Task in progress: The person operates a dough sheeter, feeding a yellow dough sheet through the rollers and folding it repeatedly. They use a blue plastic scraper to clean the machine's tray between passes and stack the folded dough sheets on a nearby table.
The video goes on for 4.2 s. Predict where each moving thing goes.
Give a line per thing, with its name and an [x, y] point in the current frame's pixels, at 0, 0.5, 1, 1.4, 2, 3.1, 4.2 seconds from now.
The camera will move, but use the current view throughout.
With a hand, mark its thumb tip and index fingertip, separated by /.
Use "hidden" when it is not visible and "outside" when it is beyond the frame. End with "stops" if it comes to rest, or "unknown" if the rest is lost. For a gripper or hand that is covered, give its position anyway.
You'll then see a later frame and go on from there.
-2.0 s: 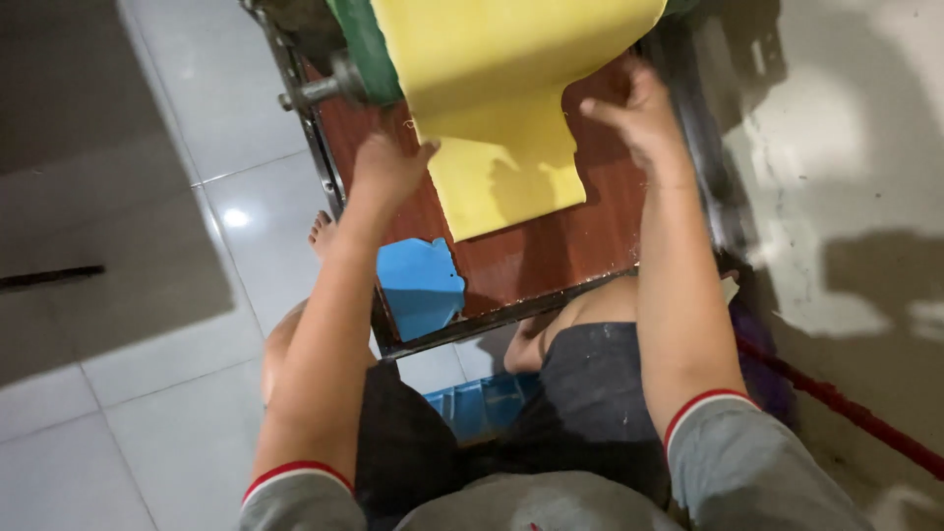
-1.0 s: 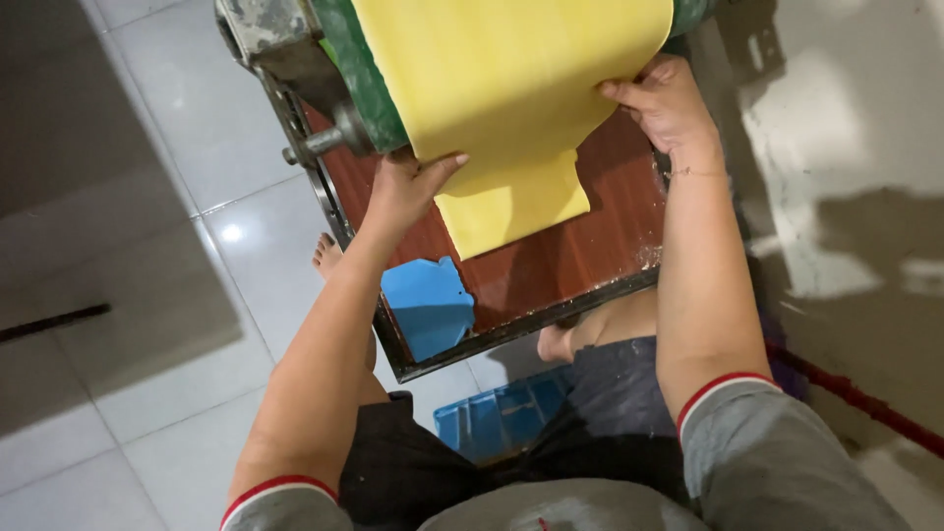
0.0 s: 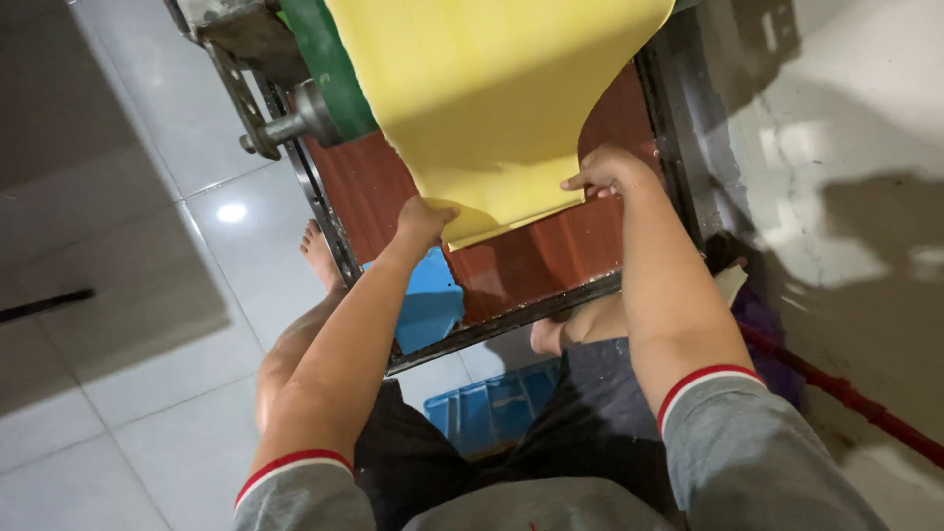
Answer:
left hand: [462, 212]/[439, 207] [455, 232]/[432, 218] [454, 244]/[430, 233] [454, 151]/[417, 106] [447, 157]/[439, 158] [471, 219]/[440, 208] [466, 247]/[439, 243]
right hand: [563, 190]/[581, 178] [566, 199]/[581, 190] [573, 190]/[592, 186] [602, 77]/[617, 37] [595, 103]/[592, 76] [565, 159]/[580, 152] [561, 196]/[578, 186]

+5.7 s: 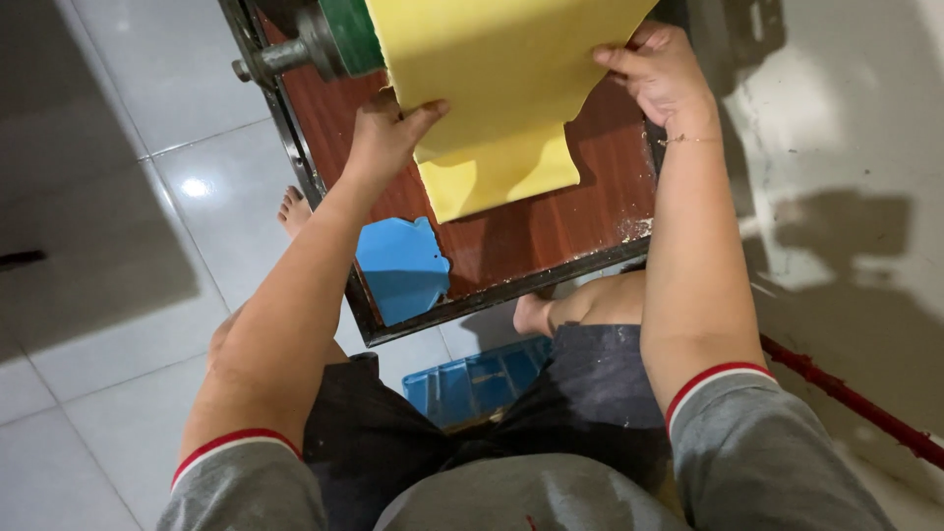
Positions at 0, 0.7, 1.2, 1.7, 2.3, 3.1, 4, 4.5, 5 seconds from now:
yellow dough sheet: [499, 89] [496, 103] [486, 114] [481, 116] [494, 90] [495, 95] [488, 105] [479, 111] [473, 108]
left hand: [444, 110]/[440, 101] [452, 177]/[429, 178] [460, 214]/[428, 206] [455, 209]/[424, 207] [441, 98]/[416, 59] [441, 101]/[439, 94] [456, 201]/[427, 197] [464, 225]/[423, 216] [464, 223]/[423, 219]
right hand: [593, 61]/[590, 40] [561, 156]/[576, 148] [561, 187]/[580, 180] [559, 192]/[579, 186] [591, 36]/[608, 8] [587, 68]/[586, 54] [555, 161]/[577, 157] [557, 189]/[581, 189] [555, 193]/[580, 194]

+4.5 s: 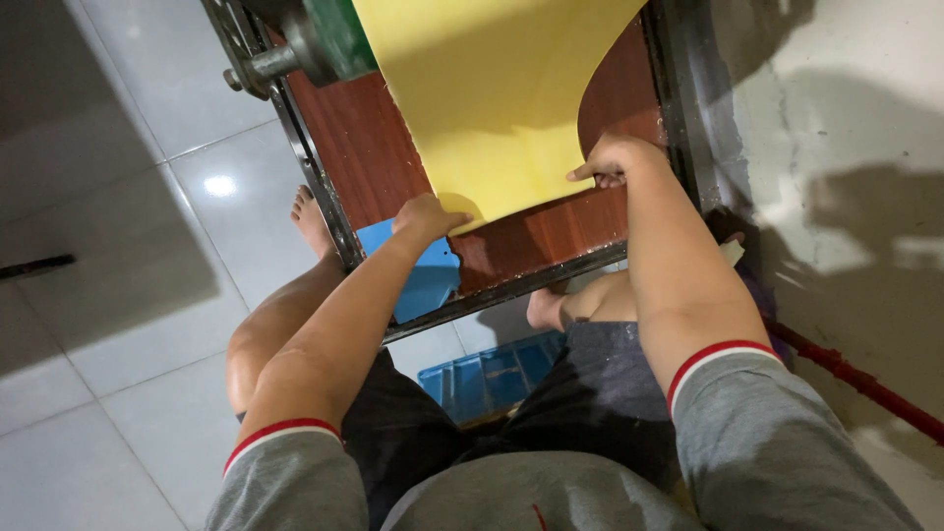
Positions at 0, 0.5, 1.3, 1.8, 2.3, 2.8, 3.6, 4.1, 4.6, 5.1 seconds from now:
yellow dough sheet: [487, 103] [480, 100] [498, 93] [504, 95] [503, 104] [496, 106] [490, 111] [488, 103] [486, 104] [498, 109]
left hand: [474, 220]/[433, 212] [473, 218]/[433, 215] [452, 93]/[446, 82] [445, 106]/[442, 100] [461, 166]/[435, 171] [464, 202]/[436, 203] [441, 157]/[381, 124] [454, 78]/[432, 46] [438, 75]/[437, 57] [445, 96]/[445, 84]
right hand: [570, 181]/[595, 180] [567, 185]/[593, 185] [602, 19]/outside [577, 89]/[574, 74] [569, 153]/[592, 145] [568, 189]/[591, 173] [563, 117]/[624, 79] unknown

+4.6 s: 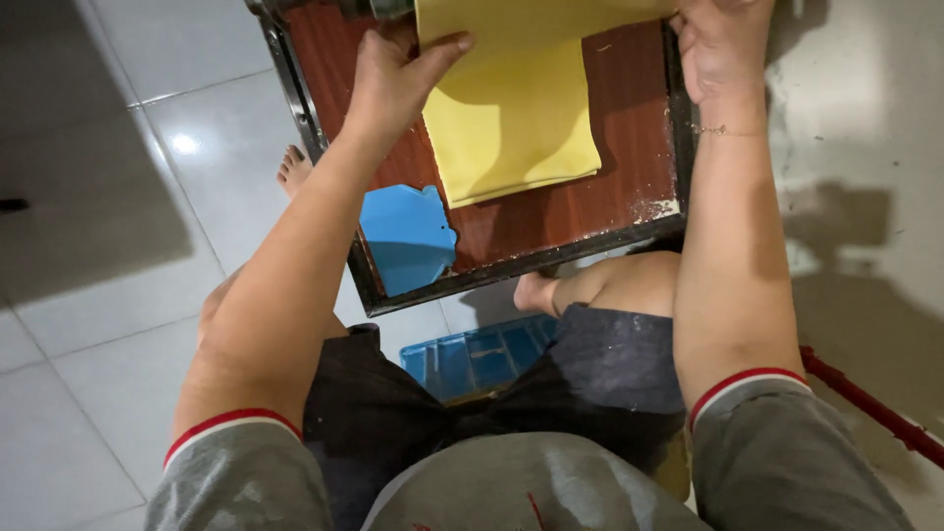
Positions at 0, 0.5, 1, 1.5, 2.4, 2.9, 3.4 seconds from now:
yellow dough sheet: [510, 81] [521, 88] [523, 97] [513, 102] [513, 88] [521, 76] [523, 85]
left hand: [466, 44]/[465, 25] [469, 68]/[468, 56] [476, 128]/[421, 137] [474, 191]/[441, 188] [469, 66]/[388, 4] [479, 47]/[475, 37] [485, 85]/[451, 73]
right hand: outside [628, 52]/[629, 40] [600, 113]/[600, 109] [580, 164]/[605, 159] unknown

